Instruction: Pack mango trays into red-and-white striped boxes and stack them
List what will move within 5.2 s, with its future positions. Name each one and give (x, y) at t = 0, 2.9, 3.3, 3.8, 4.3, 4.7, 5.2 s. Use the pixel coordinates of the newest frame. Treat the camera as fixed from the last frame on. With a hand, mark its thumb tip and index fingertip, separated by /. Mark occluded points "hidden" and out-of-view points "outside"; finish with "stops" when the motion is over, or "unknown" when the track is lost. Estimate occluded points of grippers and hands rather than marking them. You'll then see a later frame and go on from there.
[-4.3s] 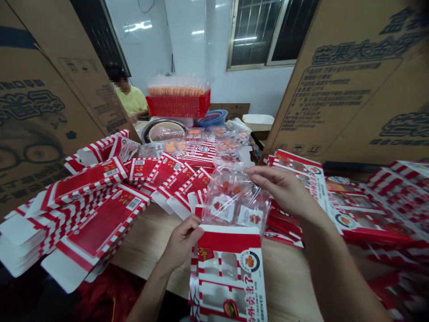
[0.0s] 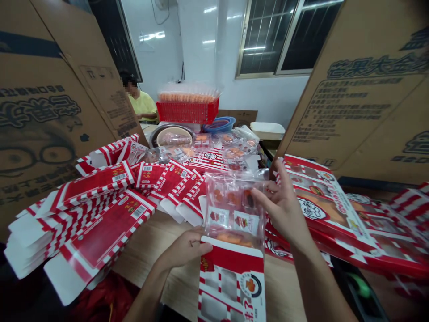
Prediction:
red-and-white striped box: (231, 284) (325, 190) stops
clear wrapped mango tray: hidden (197, 147) (226, 227) (293, 198) (235, 201) (240, 218) hidden
red-and-white striped box: hidden (227, 240) (228, 254) (231, 276) (228, 289) (227, 292) (218, 287)
left hand: (213, 248)/(216, 251) (186, 141)/(189, 140) (208, 192)/(210, 184) (225, 233)/(225, 225) (207, 248)/(208, 254) (200, 244)/(196, 250) (193, 238)/(191, 250)
right hand: (253, 193)/(260, 168) (227, 242)/(221, 240) (239, 227)/(229, 219) (262, 221)/(262, 226) (244, 222)/(237, 211) (250, 250)/(239, 237) (234, 251)/(226, 258)

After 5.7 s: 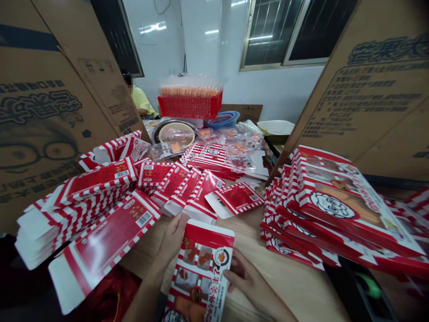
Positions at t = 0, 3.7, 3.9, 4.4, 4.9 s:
stack of filled striped boxes: (325, 222) (282, 226) (288, 228) (302, 233) (319, 239)
left hand: (187, 214)/(191, 224) (241, 170)/(247, 174) unknown
right hand: (226, 268)/(218, 245) (314, 268)/(306, 256) unknown

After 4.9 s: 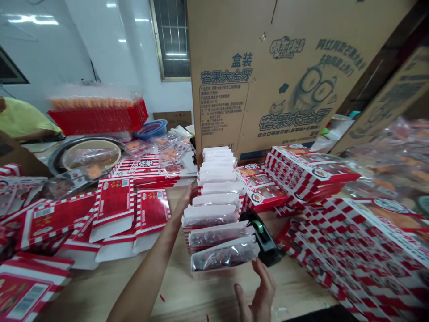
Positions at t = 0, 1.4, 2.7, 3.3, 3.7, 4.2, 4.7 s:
red-and-white striped box: (223, 259) (214, 298) (205, 290) (208, 287) (230, 298) (239, 295) (239, 293)
left hand: (191, 180)/(199, 183) (195, 298)/(210, 278) (190, 312)/(204, 287) (191, 309)/(204, 298) (213, 314)/(224, 310) (223, 312)/(233, 307) (221, 311)/(234, 305)
right hand: (240, 280)/(257, 262) (240, 294)/(227, 267) (225, 305)/(217, 293) (236, 307)/(223, 294) (277, 243)/(277, 252) (282, 263)/(279, 273) (277, 262)/(277, 264)

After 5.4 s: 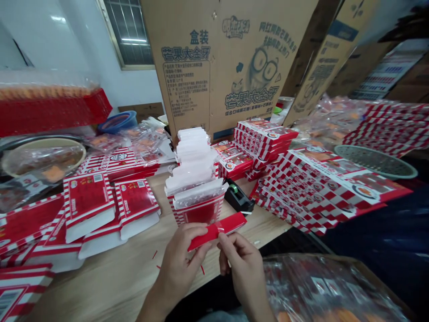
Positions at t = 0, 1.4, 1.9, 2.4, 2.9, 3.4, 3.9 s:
red-and-white striped box: (216, 231) hidden (118, 267) (115, 266) stops
right hand: (219, 231)/(220, 253) (247, 196)/(250, 203) (246, 200)/(250, 204) (256, 208)/(257, 215) (226, 204)/(232, 195) (223, 201)/(228, 179) (217, 206)/(224, 182)

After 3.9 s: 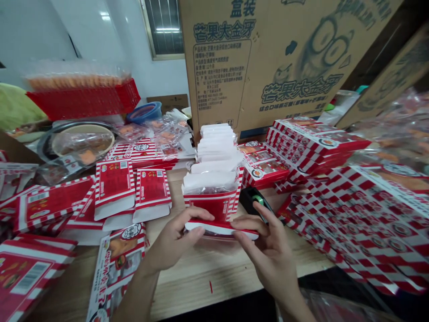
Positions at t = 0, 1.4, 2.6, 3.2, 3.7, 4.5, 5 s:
red-and-white striped box: (220, 233) (215, 271) (215, 247) (219, 242) (214, 245) (227, 261) (218, 258)
left hand: (202, 226)/(211, 219) (189, 262)/(189, 258) (186, 247)/(191, 245) (200, 246)/(208, 249) (201, 248)/(208, 251) (214, 278)/(228, 268) (196, 288)/(220, 268)
right hand: (241, 230)/(256, 202) (240, 254)/(240, 219) (229, 247)/(225, 220) (251, 255)/(246, 227) (244, 264)/(242, 239) (236, 254)/(257, 225) (227, 267)/(248, 231)

